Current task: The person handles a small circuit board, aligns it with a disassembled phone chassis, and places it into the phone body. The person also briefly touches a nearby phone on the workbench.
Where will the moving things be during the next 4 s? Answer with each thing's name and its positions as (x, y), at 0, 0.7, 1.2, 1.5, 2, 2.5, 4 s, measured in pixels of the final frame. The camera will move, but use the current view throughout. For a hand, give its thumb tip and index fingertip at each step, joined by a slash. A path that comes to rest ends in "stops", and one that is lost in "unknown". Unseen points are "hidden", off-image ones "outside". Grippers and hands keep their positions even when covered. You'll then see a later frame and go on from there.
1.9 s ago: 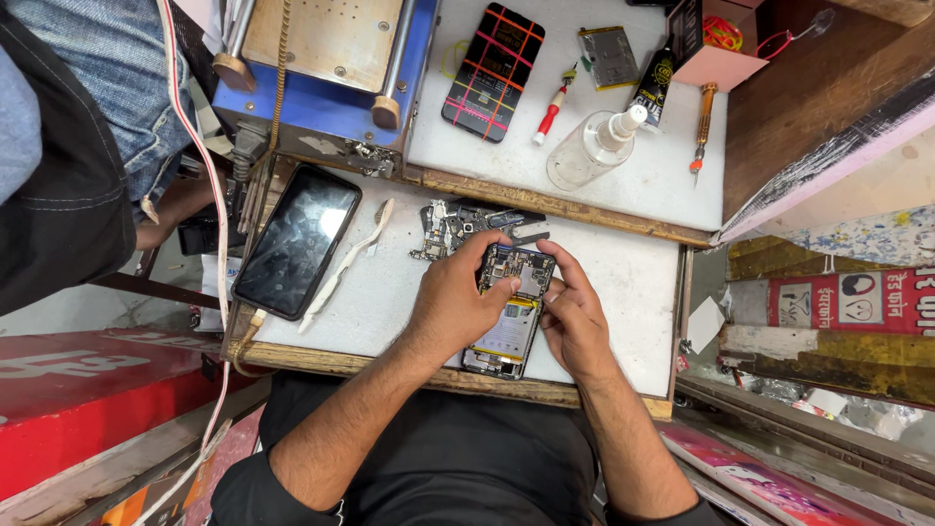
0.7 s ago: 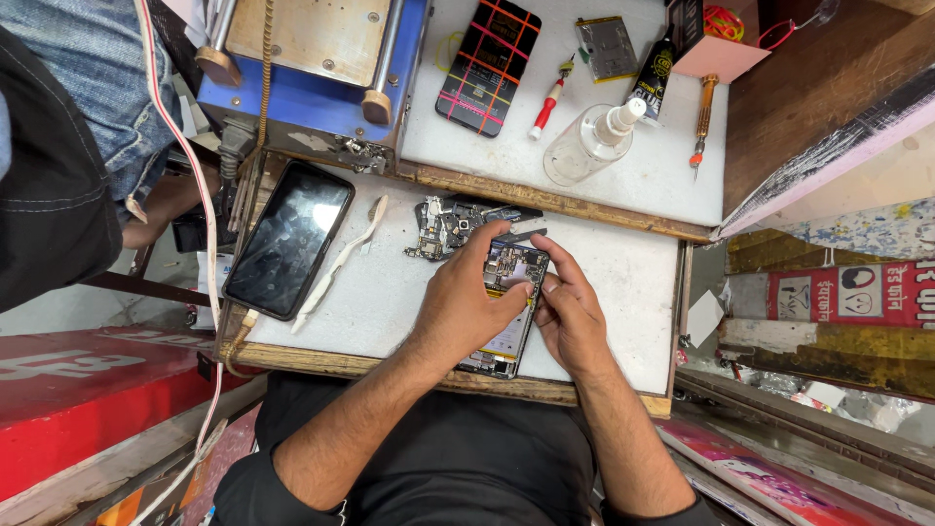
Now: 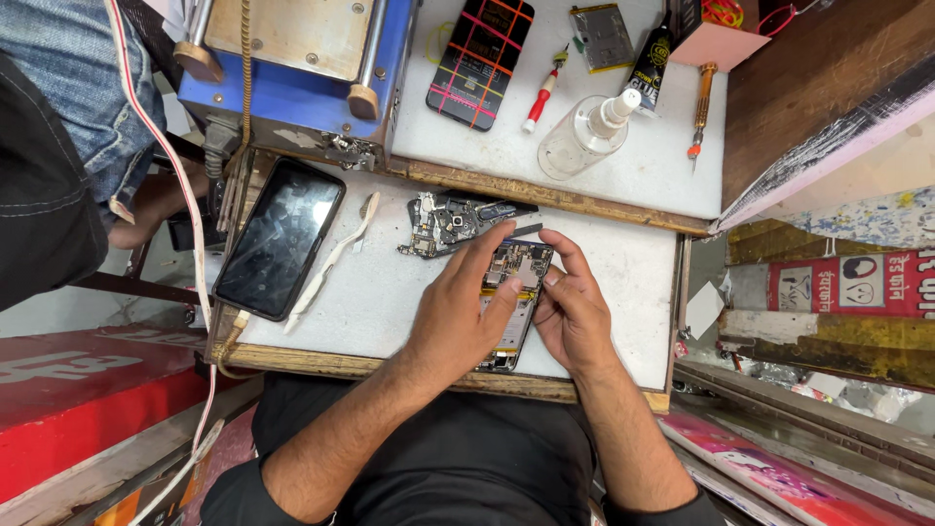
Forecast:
left hand: (516, 285)/(507, 226) (484, 275)/(492, 256) (491, 290)/(486, 259) (491, 285)/(487, 262) (496, 280)/(492, 256) (490, 279)/(486, 260) (526, 263)/(509, 199)

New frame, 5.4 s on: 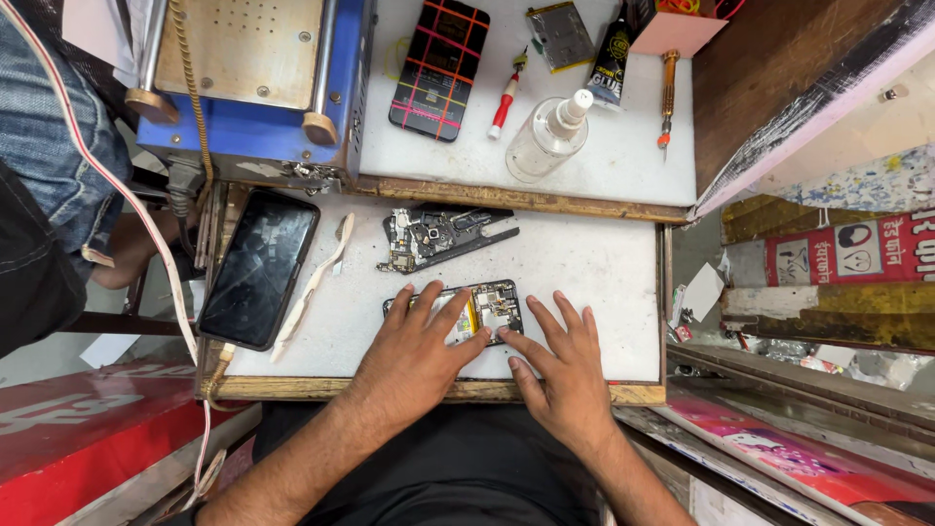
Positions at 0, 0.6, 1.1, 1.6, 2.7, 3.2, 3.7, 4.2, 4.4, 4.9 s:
left hand: (461, 360)/(483, 331) (467, 364)/(482, 309) (462, 360)/(480, 309) (461, 357)/(478, 306) (466, 350)/(470, 310) (469, 356)/(479, 312) (473, 354)/(478, 311) (466, 342)/(476, 313) (466, 365)/(484, 311) (471, 366)/(482, 320)
right hand: (515, 362)/(504, 332) (506, 370)/(491, 339) (515, 374)/(492, 342) (507, 374)/(491, 338) (539, 321)/(539, 292) (505, 348)/(498, 321) stops

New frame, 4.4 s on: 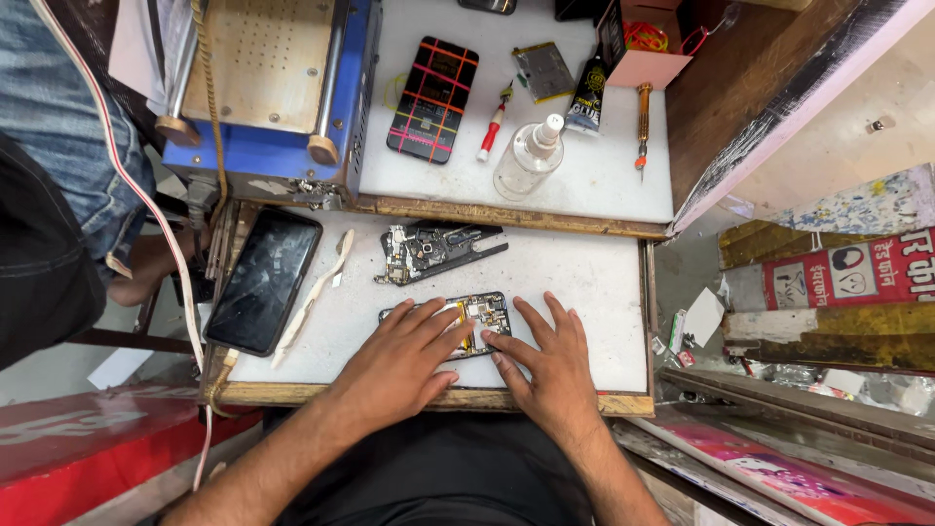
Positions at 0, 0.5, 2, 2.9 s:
left hand: (452, 379)/(469, 327) (458, 380)/(468, 336) (480, 369)/(484, 319) (477, 372)/(484, 324)
right hand: (495, 357)/(487, 335) (496, 361)/(488, 336) (500, 352)/(499, 315) (515, 345)/(511, 314)

